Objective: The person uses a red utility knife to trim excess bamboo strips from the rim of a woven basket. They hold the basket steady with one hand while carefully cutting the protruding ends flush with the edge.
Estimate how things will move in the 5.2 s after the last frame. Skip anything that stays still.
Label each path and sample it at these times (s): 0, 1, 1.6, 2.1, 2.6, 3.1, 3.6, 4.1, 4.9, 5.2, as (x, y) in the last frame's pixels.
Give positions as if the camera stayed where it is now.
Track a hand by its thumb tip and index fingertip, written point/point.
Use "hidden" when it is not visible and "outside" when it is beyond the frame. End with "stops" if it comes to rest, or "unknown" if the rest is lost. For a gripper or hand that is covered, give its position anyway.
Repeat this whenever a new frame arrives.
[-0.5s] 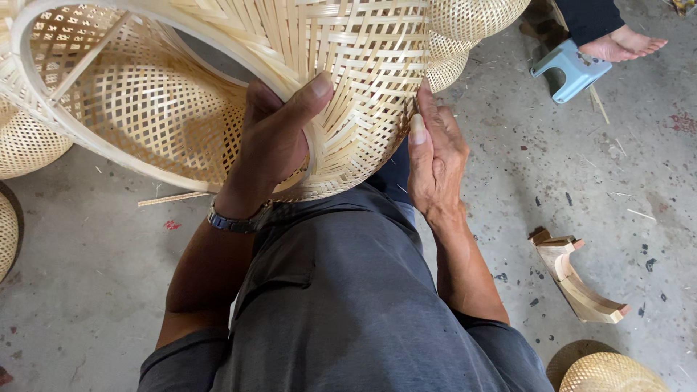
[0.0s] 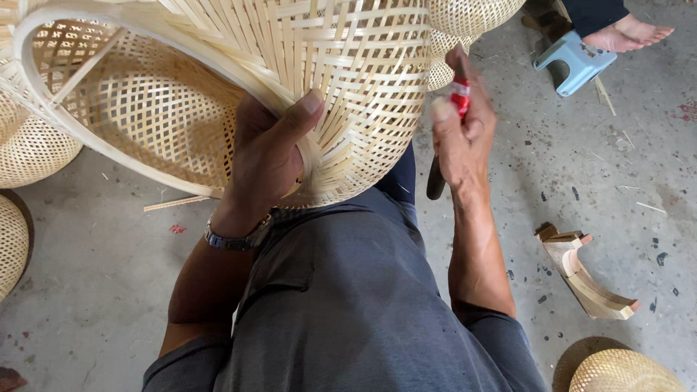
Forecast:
red utility knife: (460, 98) (416, 127) (411, 134) (384, 141) (383, 137) (387, 135) (405, 148) (390, 144) (398, 132) (397, 131)
left hand: (303, 111)/(312, 83) (264, 41)/outside (325, 81)/(305, 49) (337, 97)/(331, 73) (343, 101)/(346, 99) (336, 99)/(337, 91) (340, 108)/(340, 118) (332, 106)/(336, 105) (327, 100)/(333, 91) (314, 89)/(327, 92)
right hand: (438, 104)/(460, 56) (377, 133)/(408, 82) (392, 132)/(410, 90) (376, 148)/(390, 122) (382, 144)/(392, 122) (384, 140)/(386, 117) (372, 135)/(376, 114) (362, 129)/(362, 113) (354, 126)/(363, 98) (351, 126)/(363, 99)

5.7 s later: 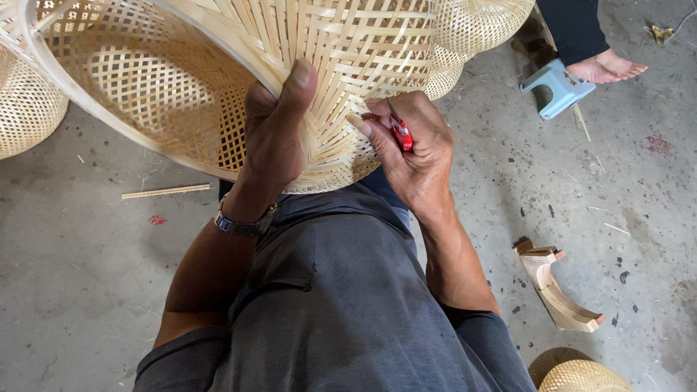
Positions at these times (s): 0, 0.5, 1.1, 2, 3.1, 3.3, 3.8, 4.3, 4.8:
red utility knife: (401, 134) (419, 133) (408, 130) (430, 117) (415, 131) (415, 131) (421, 142) (400, 133) (380, 141)
left hand: (311, 82)/(318, 114) (317, 77)/(330, 70) (322, 84)/(337, 81) outside (313, 53)/(322, 34) (309, 60)/(314, 37) (315, 62)/(301, 26) (333, 102)/(327, 90) (330, 95)/(330, 75)
right hand: (358, 129)/(372, 109) (377, 124)/(391, 100) (371, 120)/(381, 102) (388, 122)/(417, 74) (375, 133)/(408, 87) (374, 133)/(407, 87) (401, 127)/(415, 105) (391, 131)/(392, 120) (377, 151)/(390, 120)

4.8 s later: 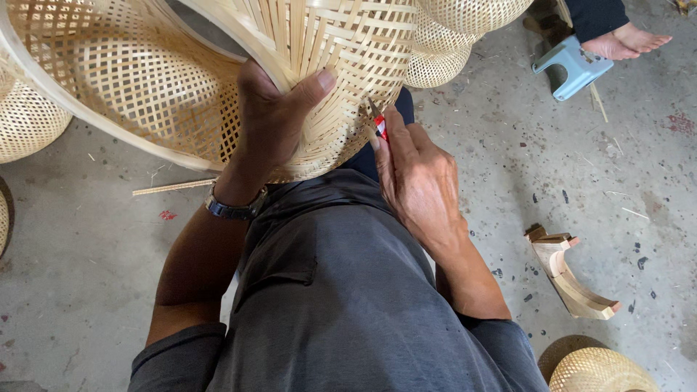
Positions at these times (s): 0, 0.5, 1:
red utility knife: (380, 126) (378, 123) (390, 116)
left hand: (327, 78)/(327, 58) (337, 83)/(340, 76) (342, 87)/(345, 91)
right hand: (377, 137)/(390, 104) (376, 134)/(389, 102) (388, 125)/(398, 99)

